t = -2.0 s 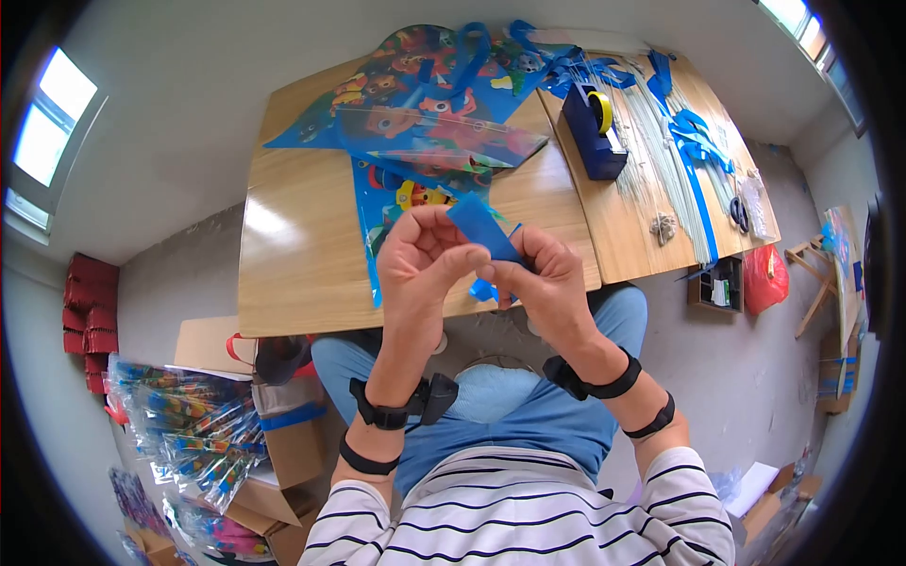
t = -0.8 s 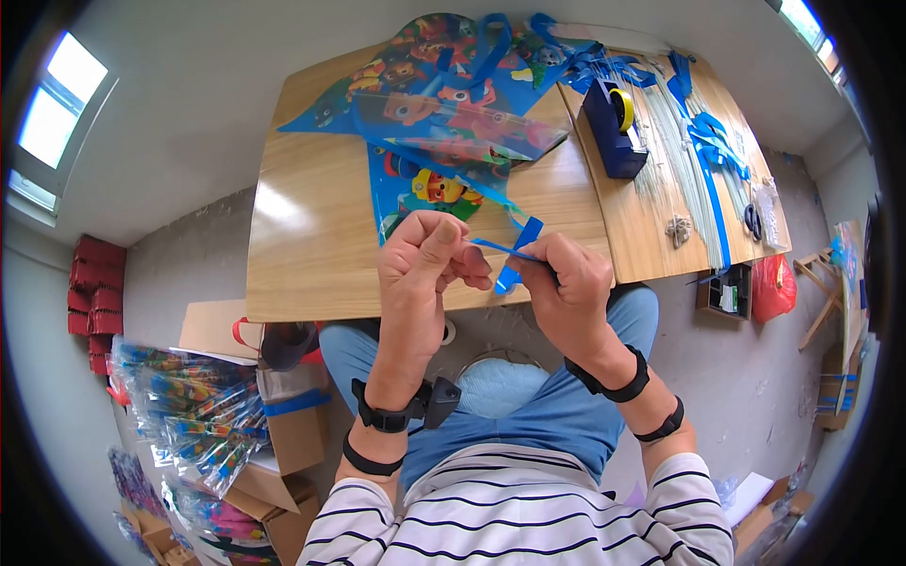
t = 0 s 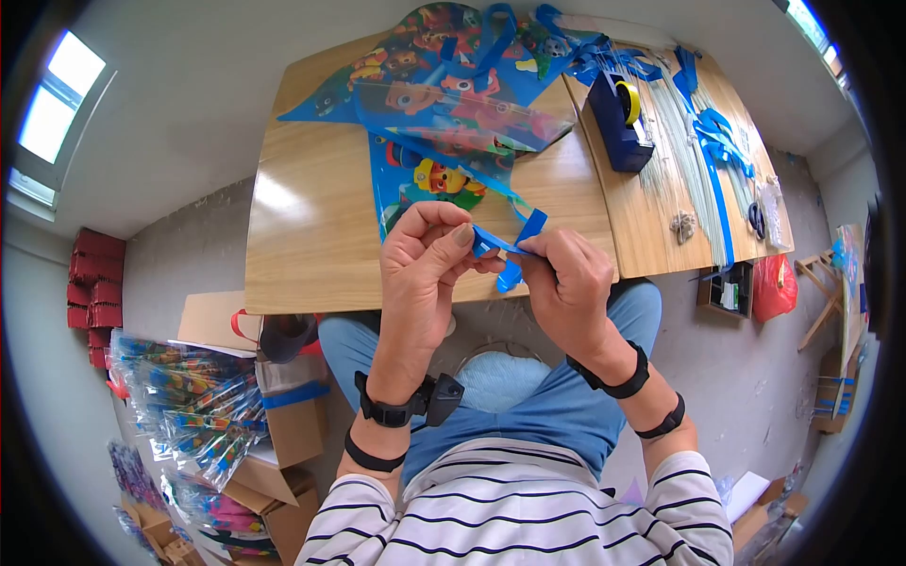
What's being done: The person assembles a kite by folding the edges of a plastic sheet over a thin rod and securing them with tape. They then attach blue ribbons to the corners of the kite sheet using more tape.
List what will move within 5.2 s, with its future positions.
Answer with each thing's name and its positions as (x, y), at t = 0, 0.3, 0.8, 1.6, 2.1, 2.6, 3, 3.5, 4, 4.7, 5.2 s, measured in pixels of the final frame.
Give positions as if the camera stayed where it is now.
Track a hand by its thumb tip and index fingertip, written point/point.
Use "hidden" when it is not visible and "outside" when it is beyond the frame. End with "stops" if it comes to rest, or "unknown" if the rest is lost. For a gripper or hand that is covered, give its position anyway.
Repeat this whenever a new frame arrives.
blue ribbon strip: (490, 243) (487, 248) (471, 234) (288, 247) (300, 242) (342, 212) (375, 290) (363, 388) (405, 338) (411, 290) (399, 268)
bunch of blue ribbon: (511, 273) (505, 242) (501, 285) (565, 71) (591, 58) (584, 67) stops
left hand: (466, 225)/(463, 216) (472, 233)/(465, 217) (432, 222)/(435, 210) (232, 247)/(235, 243) (264, 250)/(264, 250) (366, 254)/(374, 247) (369, 330)/(371, 322) (311, 376)/(315, 367) (388, 322)/(397, 314) (403, 304)/(402, 285) (406, 296)/(404, 272)
right hand: (524, 251)/(532, 254) (503, 268)/(510, 265) (511, 258)/(512, 273) outside (617, 33)/(621, 37) (509, 90)/(502, 78) (401, 321)/(376, 305) (425, 429)/(416, 406) (416, 349)/(408, 323) (413, 307)/(406, 313) (408, 313)/(398, 312)

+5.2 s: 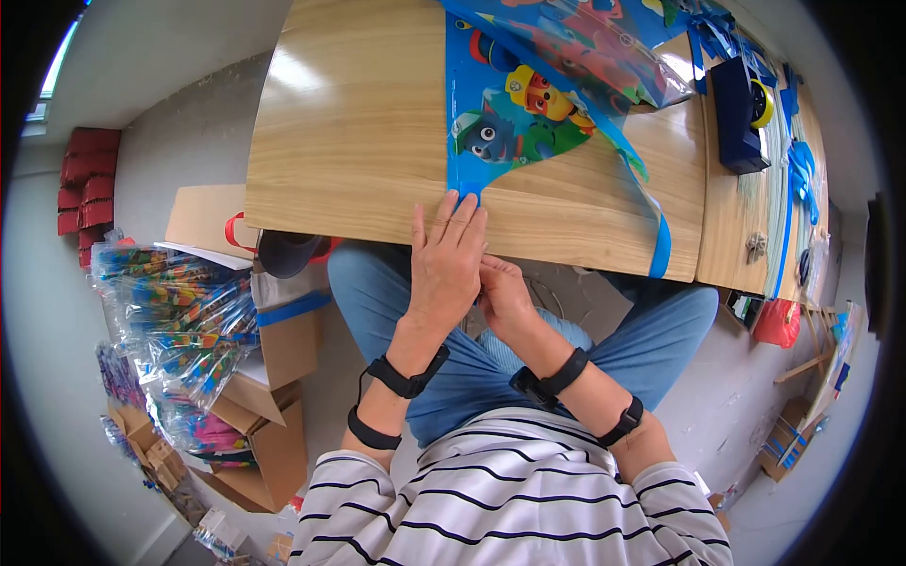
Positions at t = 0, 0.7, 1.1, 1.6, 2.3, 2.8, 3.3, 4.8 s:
piece of clear tape: hidden hidden hidden hidden hidden hidden (766, 161) (727, 150)
right hand: (466, 261)/(453, 257) (470, 269)/(461, 266) (496, 200)/(506, 190) (478, 185)/(493, 178) (479, 183)/(491, 174) (739, 165)/(742, 166) (766, 141)/(766, 149) (726, 162)/(727, 165)

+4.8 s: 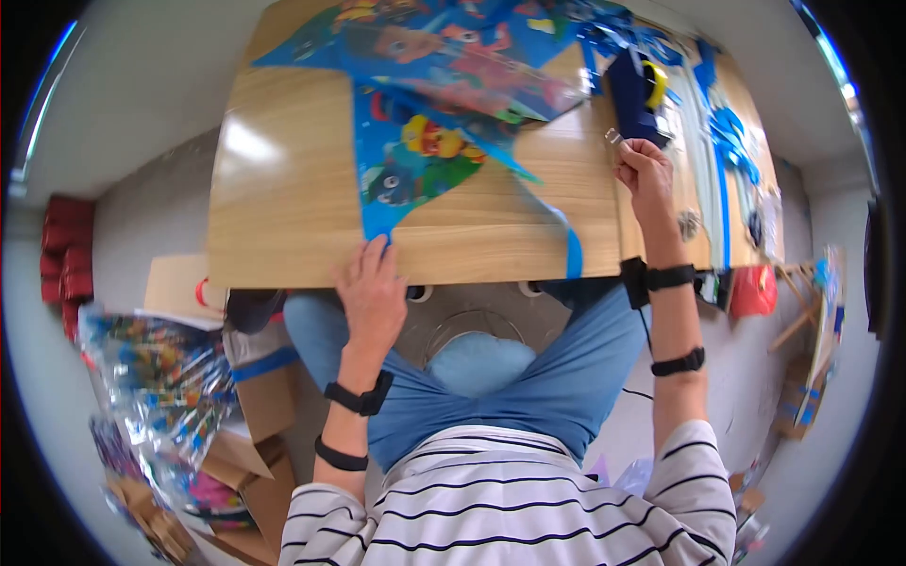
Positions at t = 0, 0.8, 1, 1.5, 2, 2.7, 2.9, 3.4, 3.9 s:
blue ribbon strip: (378, 236) (368, 244) (368, 243) (366, 248) (365, 251) (367, 245) (368, 240) (261, 252) (247, 219)
blue cartoon-print kite sheet: (442, 106) (442, 106) (442, 106) (442, 106) (442, 106) (438, 106) (447, 105) (430, 105) (420, 114)
piece of clear tape: (613, 137) (365, 220) (367, 222) (372, 226) (373, 222) (373, 222) (373, 222) hidden hidden
left hand: (401, 284)/(389, 251) (397, 281)/(382, 249) (397, 281)/(381, 248) (399, 280)/(382, 248) (399, 279)/(382, 247) (400, 282)/(385, 249) (395, 280)/(379, 248) (273, 182)/(255, 170) (353, 171)/(340, 137)
right hand: (617, 150)/(618, 151) (382, 219)/(379, 217) (381, 220)/(379, 219) (381, 215)/(382, 215) (369, 184)/(373, 165) (434, 158)/(442, 138) (487, 151)/(493, 132) (595, 47)/(598, 55) (613, 124)/(625, 131)

